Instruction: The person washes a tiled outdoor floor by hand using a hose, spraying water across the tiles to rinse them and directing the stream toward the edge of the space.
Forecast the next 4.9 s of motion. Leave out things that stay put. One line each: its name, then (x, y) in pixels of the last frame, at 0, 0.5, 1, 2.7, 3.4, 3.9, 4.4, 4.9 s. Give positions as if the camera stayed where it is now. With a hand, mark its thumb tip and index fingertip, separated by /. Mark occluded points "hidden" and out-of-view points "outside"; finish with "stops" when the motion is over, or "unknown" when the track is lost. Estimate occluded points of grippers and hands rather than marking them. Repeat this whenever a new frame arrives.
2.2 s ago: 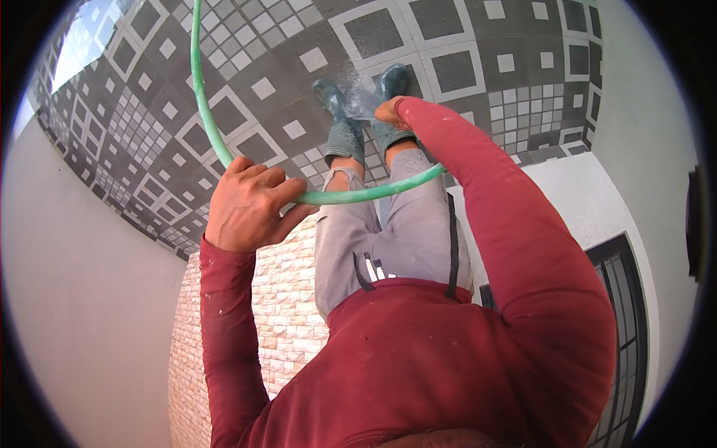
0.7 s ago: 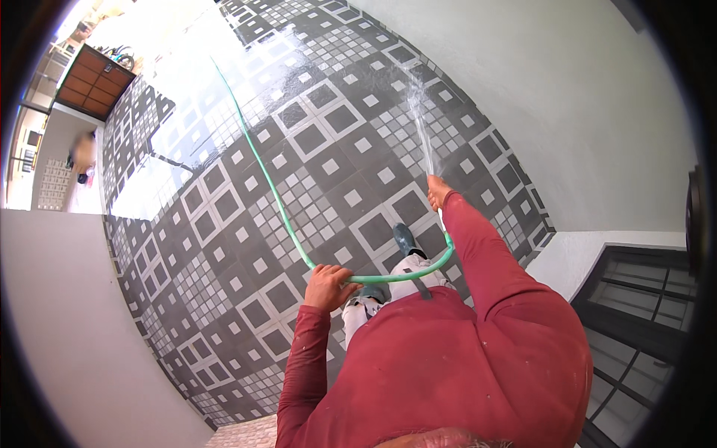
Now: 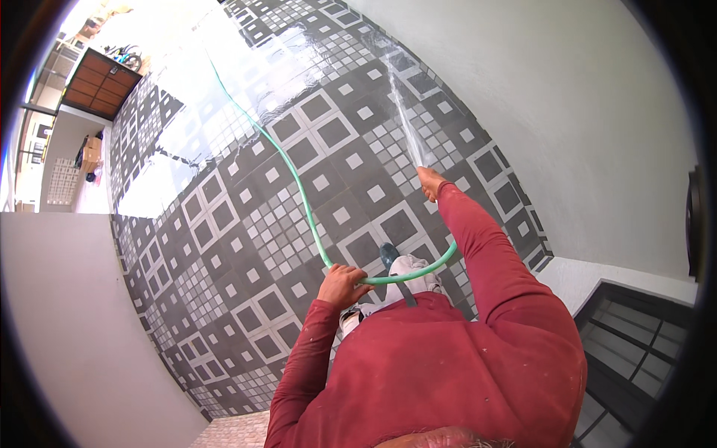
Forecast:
green garden hose with white nozzle: (403, 277) (384, 288) (323, 301) (185, 324) (219, 368) (206, 358) (186, 362) (190, 348)
left hand: (371, 288)/(363, 281) (353, 309)/(344, 303) (313, 332)/(306, 328) (197, 347)/(200, 344) (204, 366)/(207, 362) (201, 362)/(205, 357) (196, 360)/(200, 356) (205, 356)/(211, 355)
right hand: (421, 174)/(418, 182) (349, 197)/(350, 204) (255, 234)/(259, 236) (161, 312)/(161, 310) (231, 376)/(227, 376) (205, 361)/(204, 360) (165, 361)/(166, 361) (163, 331)/(166, 333)

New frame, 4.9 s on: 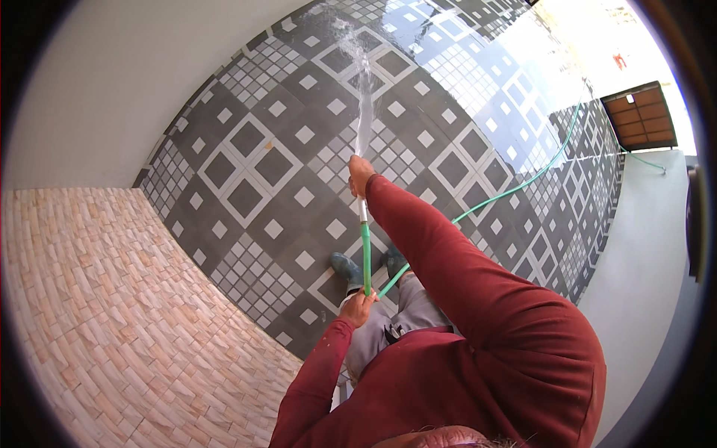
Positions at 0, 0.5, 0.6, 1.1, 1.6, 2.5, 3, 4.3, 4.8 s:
green garden hose with white nozzle: (366, 255) (410, 254) (416, 255) (418, 237) (437, 239) (440, 259) (455, 294) (549, 334) (569, 331)
left hand: (373, 294)/(373, 297) (386, 295)/(382, 293) (386, 291)/(381, 288) (390, 270)/(383, 270) (396, 263)/(390, 261) (393, 279)/(387, 273) (415, 305)/(411, 294) (549, 327)/(543, 318) (570, 328)/(565, 321)
right hand: (353, 163)/(349, 171) (443, 185)/(437, 191) (455, 188)/(451, 195) (470, 174)/(463, 176) (505, 188)/(496, 189) (512, 205)/(508, 212) (520, 254)/(517, 259) (574, 309)/(573, 313) (592, 302)/(591, 306)

